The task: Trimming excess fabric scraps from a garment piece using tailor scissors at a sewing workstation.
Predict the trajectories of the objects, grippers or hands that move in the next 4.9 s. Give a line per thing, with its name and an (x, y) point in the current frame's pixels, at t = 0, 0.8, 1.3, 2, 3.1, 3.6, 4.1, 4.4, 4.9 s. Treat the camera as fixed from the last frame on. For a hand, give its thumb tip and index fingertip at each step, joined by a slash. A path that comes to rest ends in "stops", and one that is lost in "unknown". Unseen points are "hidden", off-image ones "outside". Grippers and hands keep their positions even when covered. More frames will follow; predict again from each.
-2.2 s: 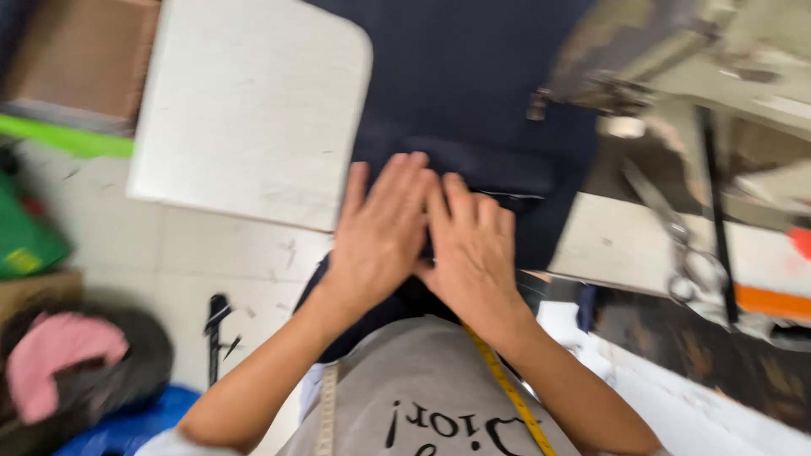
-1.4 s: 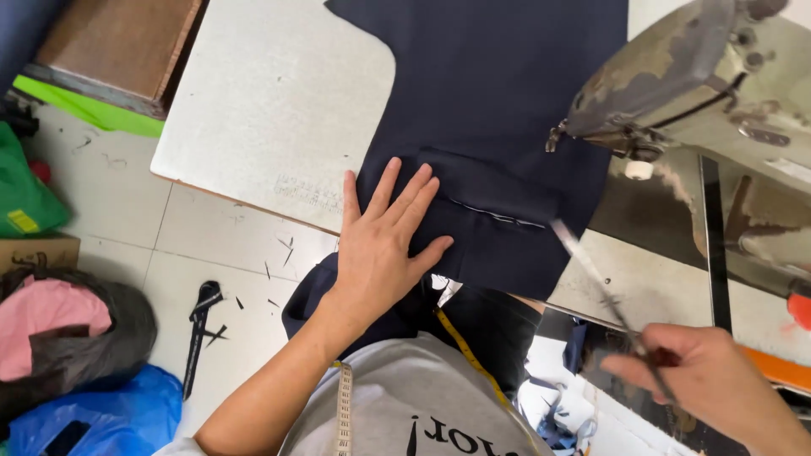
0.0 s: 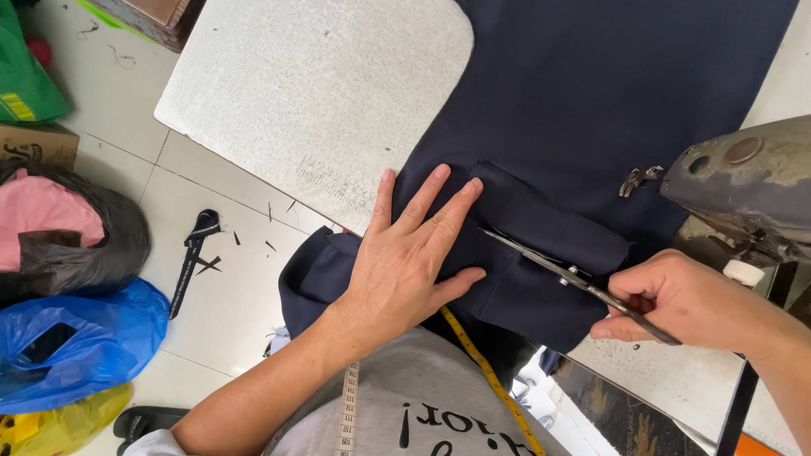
navy fabric garment piece: (558, 171) (563, 176) (559, 187) (560, 214) (568, 215) (569, 223) (547, 221) (545, 216) (543, 213)
metal tailor scissors: (577, 281) (571, 283) (572, 283) (730, 352) (730, 352) (730, 352) (671, 373) (598, 337) (578, 338)
left hand: (480, 266)/(473, 186) (483, 267)/(478, 188) (483, 268)/(479, 193) (502, 231)/(493, 232) (507, 242)/(489, 229) (500, 250)/(504, 236) (488, 271)/(491, 241) (486, 273)/(491, 239) (484, 270)/(489, 233)
right hand: (594, 334)/(663, 308) (584, 344)/(656, 311) (578, 349)/(662, 331) (616, 359)/(634, 336) (459, 296)/(488, 249) (662, 331)/(698, 318) (635, 329)/(653, 302) (521, 285)/(546, 294) (502, 276)/(522, 290)

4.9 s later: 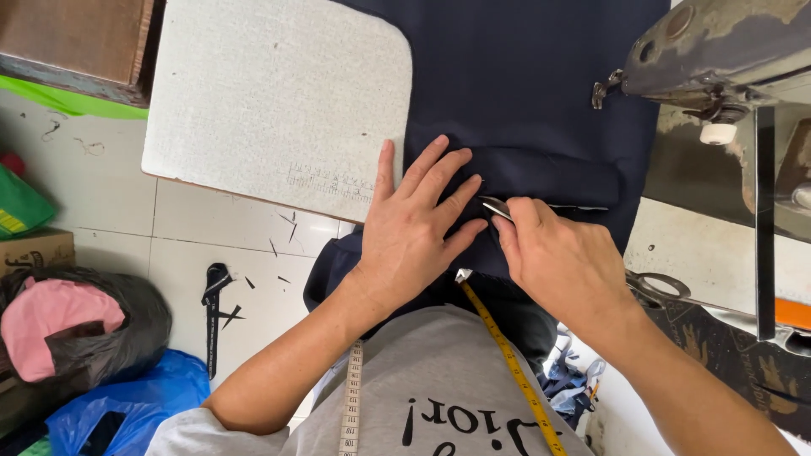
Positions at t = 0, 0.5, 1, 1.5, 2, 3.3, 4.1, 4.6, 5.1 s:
navy fabric garment piece: (520, 146) (521, 146) (505, 143) (475, 131) (475, 132) (415, 95) (508, 257) (544, 259) (544, 245)
metal tailor scissors: (589, 251) (589, 251) (601, 237) (546, 174) (548, 167) (732, 242) stops
left hand: (484, 215)/(477, 180) (484, 217)/(478, 179) (448, 224)/(448, 187) (429, 226)/(422, 186) (428, 224)/(422, 183) (409, 77)/(345, 82) (492, 182)/(490, 166) (566, 221)/(566, 147) (564, 219)/(556, 147)
right hand: (502, 219)/(524, 225) (502, 218)/(524, 228) (507, 225)/(529, 225) (449, 205)/(487, 201) (446, 206)/(484, 200) (535, 318)/(523, 288) (580, 329)/(566, 327) (633, 124)/(639, 114) (611, 120)/(609, 123)

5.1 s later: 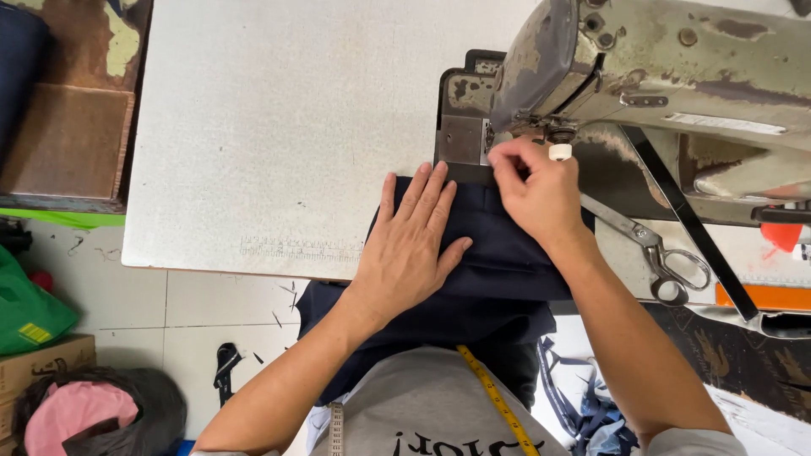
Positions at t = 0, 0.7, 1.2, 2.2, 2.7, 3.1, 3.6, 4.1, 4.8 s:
navy fabric garment piece: (463, 269) (459, 270) (458, 271) (440, 270) (446, 273) (434, 284) (431, 285) (427, 286) (443, 278)
metal tailor scissors: (644, 236) (650, 228) (670, 225) stops
left hand: (473, 243)/(453, 184) (457, 218)/(425, 154) (466, 225)/(424, 151) (396, 219)/(428, 188) (437, 201)/(442, 161) (451, 222)/(467, 198) (417, 221)/(450, 197) (410, 215)/(437, 203) (398, 209)/(406, 193)
right hand: (500, 154)/(498, 157) (627, 223)/(657, 190) (519, 272)/(578, 211) (441, 295)/(470, 227) (438, 259)/(443, 220) (444, 222)/(437, 229) (441, 229)/(440, 225) (439, 236)/(441, 230) (506, 212)/(498, 195)

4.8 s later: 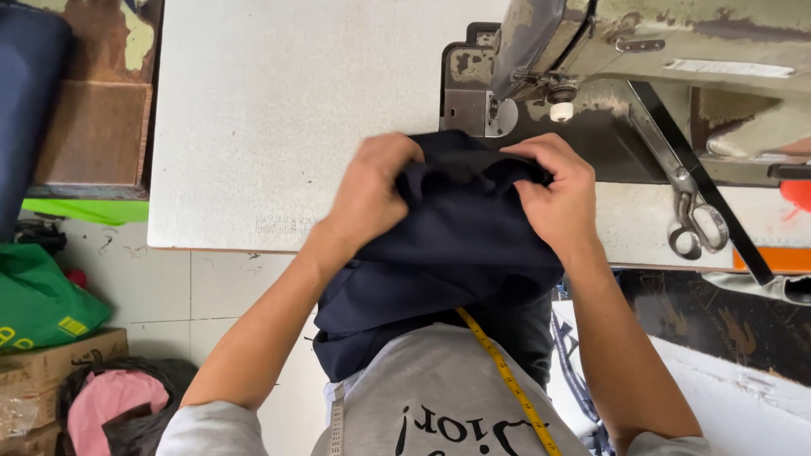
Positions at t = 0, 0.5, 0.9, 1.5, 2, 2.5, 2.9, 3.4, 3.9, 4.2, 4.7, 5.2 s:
navy fabric garment piece: (450, 241) (455, 221) (449, 246) (438, 234) (428, 307) (407, 217) (404, 196) (410, 199) (410, 197) (408, 212) (386, 199) (380, 233)
left hand: (402, 175)/(409, 157) (484, 218)/(490, 193) (492, 148)/(463, 129) (407, 184)/(395, 98) (371, 293)/(372, 275) (435, 188)/(434, 158) (446, 164)/(443, 154) (457, 163)/(443, 163) (459, 167)/(450, 157) (463, 187)/(451, 192) (429, 142)/(422, 149) (416, 165)/(418, 169)
right hand: (510, 174)/(501, 155) (528, 154)/(504, 140) (514, 165)/(507, 131) (512, 163)/(506, 153) (511, 278)/(506, 262) (453, 170)/(459, 148) (425, 235)/(432, 201) (437, 226)/(434, 224) (440, 231)/(439, 237) (524, 124)/(536, 104) (493, 278)/(496, 291) (465, 303)/(462, 262)

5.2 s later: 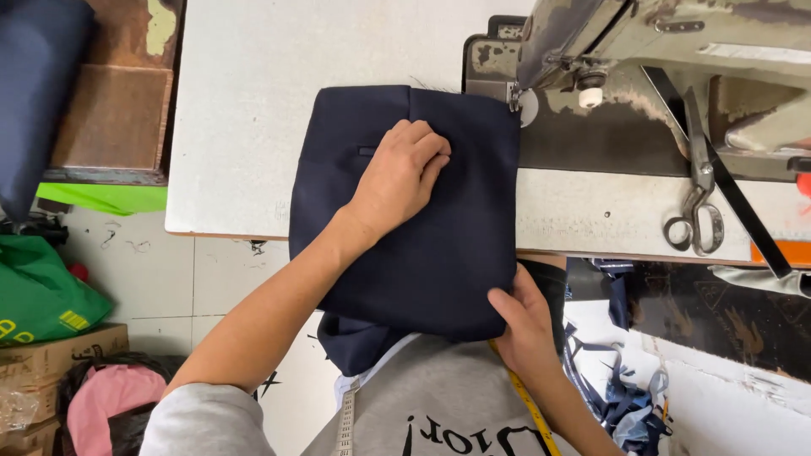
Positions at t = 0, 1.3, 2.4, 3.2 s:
navy fabric garment piece: (405, 222) (401, 201) (433, 192) (431, 189)
left hand: (444, 155)/(446, 159) (448, 143)/(437, 165) (502, 142)/(483, 132) (480, 157)/(517, 146)
right hand: (491, 294)/(486, 254) (485, 186)/(493, 155) (503, 192)/(516, 153) (501, 195)/(512, 149)

